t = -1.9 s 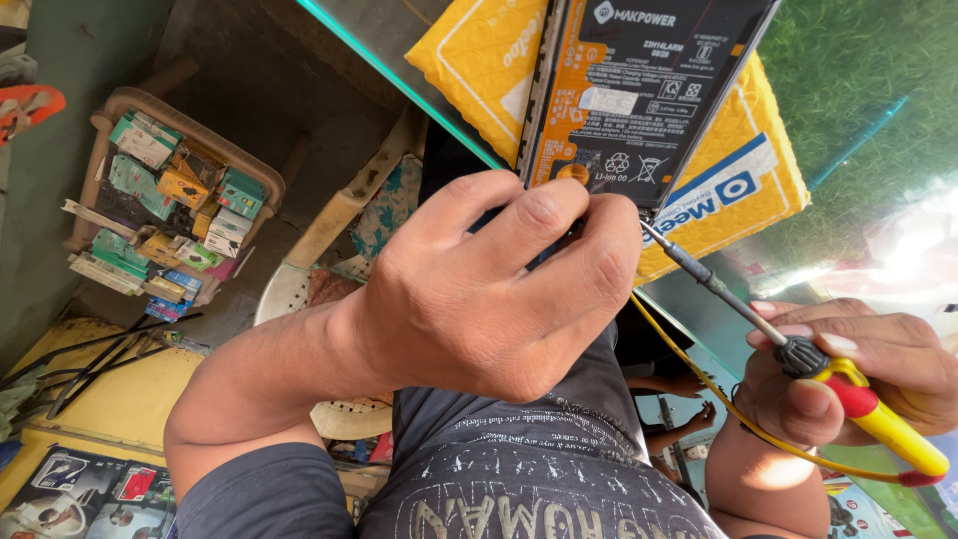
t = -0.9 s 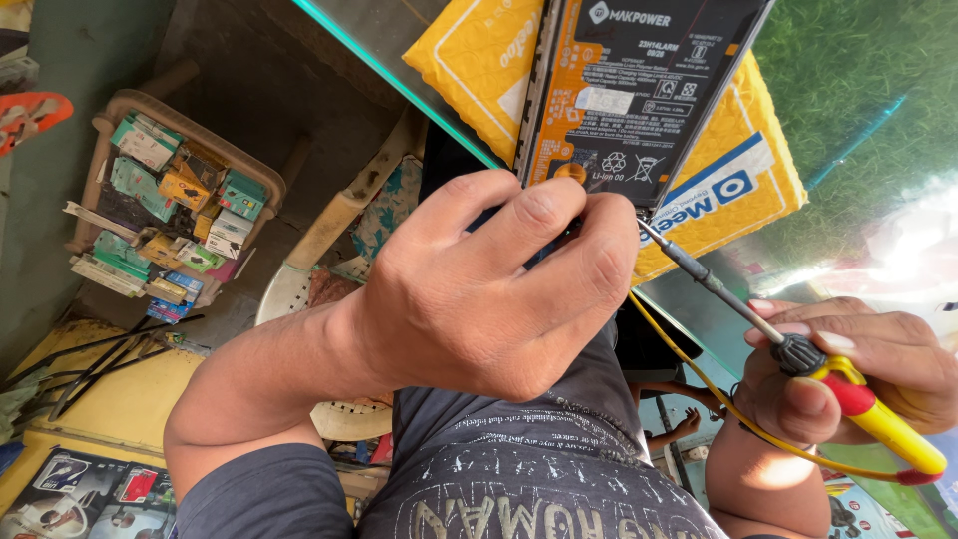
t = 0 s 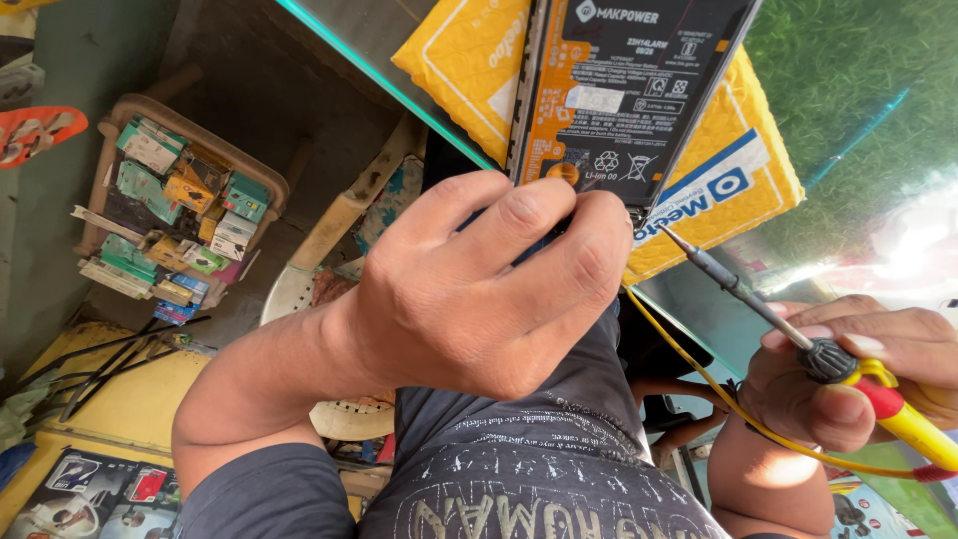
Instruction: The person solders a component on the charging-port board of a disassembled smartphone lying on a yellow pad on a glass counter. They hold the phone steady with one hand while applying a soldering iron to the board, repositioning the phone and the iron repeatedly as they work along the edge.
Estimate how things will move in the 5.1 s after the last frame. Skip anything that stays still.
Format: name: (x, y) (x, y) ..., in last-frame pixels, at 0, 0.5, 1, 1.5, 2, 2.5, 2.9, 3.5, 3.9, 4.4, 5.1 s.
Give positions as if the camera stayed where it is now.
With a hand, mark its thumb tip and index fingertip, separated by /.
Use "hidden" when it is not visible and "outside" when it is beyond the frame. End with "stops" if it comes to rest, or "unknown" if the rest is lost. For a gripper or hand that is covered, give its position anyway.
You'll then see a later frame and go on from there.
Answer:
yellow and red soldering iron: (835, 367) (838, 365) (838, 365) (844, 367) (842, 368) (828, 368) (817, 364) stops
left hand: (557, 244)/(572, 231) (560, 242)/(581, 223) (581, 227)/(592, 210) (577, 252)/(606, 213) (604, 244)/(617, 211) (611, 237)/(606, 210) (620, 236)/(609, 213) (613, 246)/(614, 215) (615, 244)/(616, 213) (617, 242)/(615, 215) (610, 242)/(607, 215)
right hand: (860, 394)/(848, 348) (865, 391)/(855, 344) (865, 388)/(855, 340) (877, 393)/(863, 344) (872, 387)/(880, 329) (832, 401)/(848, 325) (810, 411)/(832, 331) (809, 410)/(830, 328) (811, 408)/(827, 329) (811, 407)/(828, 327) (815, 398)/(831, 326)

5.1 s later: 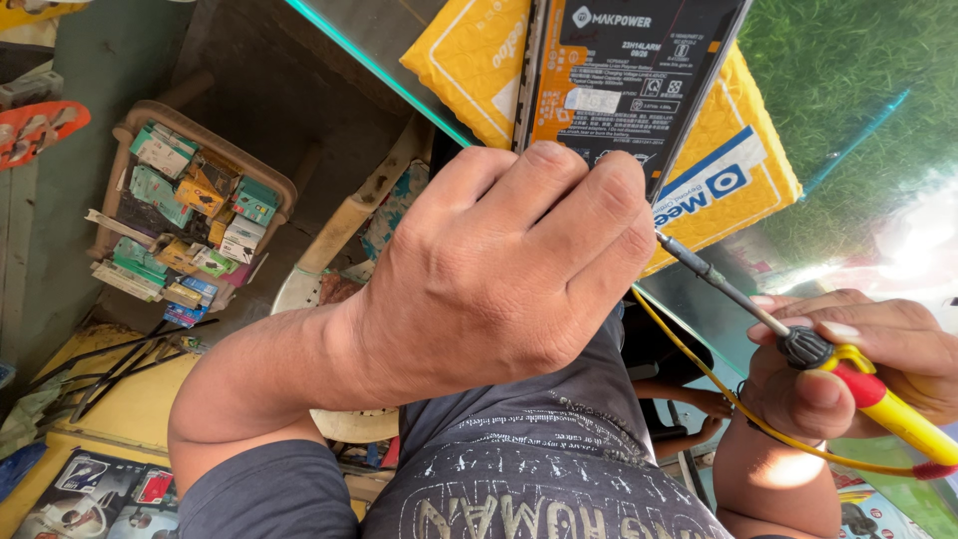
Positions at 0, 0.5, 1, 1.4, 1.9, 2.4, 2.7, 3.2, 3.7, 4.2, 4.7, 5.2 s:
yellow and red soldering iron: (816, 356) (816, 356) (814, 355) (813, 353) (810, 352) (816, 353) (821, 358) (820, 358) (797, 355) stops
left hand: (612, 237)/(608, 210) (609, 235)/(607, 208) (614, 237)/(607, 209) (615, 230)/(605, 206) (611, 233)/(604, 205) (616, 232)/(604, 205) (588, 233)/(583, 207) (575, 225)/(568, 203) (586, 224)/(576, 205) (588, 227)/(586, 209) (588, 227)/(590, 206) (592, 226)/(594, 205)
right hand: (820, 392)/(836, 321) (818, 396)/(827, 320) (815, 390)/(827, 317) (814, 386)/(823, 316) (821, 377)/(834, 315) (820, 386)/(830, 313) (847, 383)/(830, 340) (841, 381)/(824, 338) (810, 390)/(818, 319) (797, 383)/(815, 321) (795, 388)/(807, 317) (801, 390)/(811, 317)

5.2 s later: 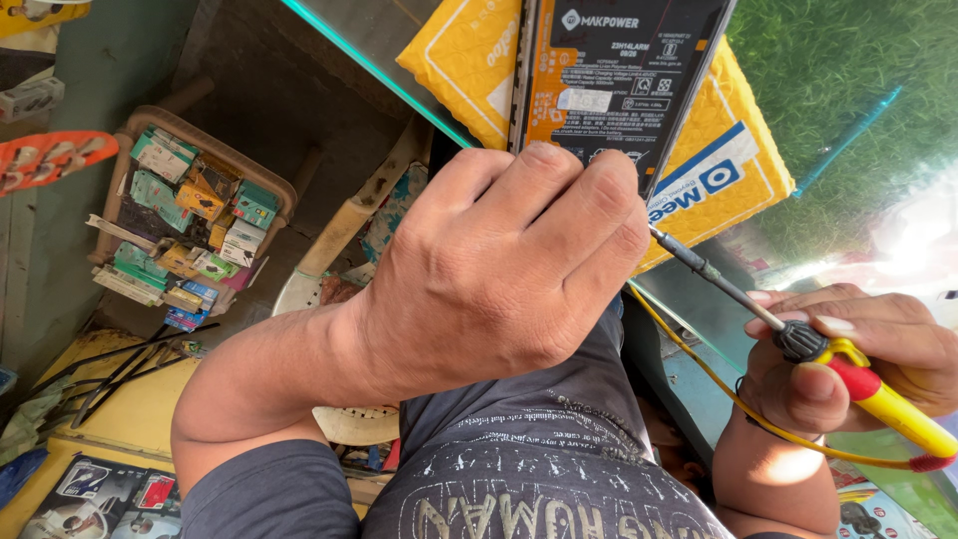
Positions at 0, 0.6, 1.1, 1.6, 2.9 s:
yellow and red soldering iron: (811, 350) (809, 347) (816, 349) (823, 347) (844, 348)
left hand: (605, 224)/(607, 203) (607, 219)/(606, 201) (613, 221)/(605, 201) (600, 214)/(596, 188) (621, 209)/(620, 187)
right hand: (815, 387)/(825, 313) (816, 380)/(828, 311) (826, 391)/(830, 314) (845, 376)/(842, 321) (844, 389)/(856, 313)

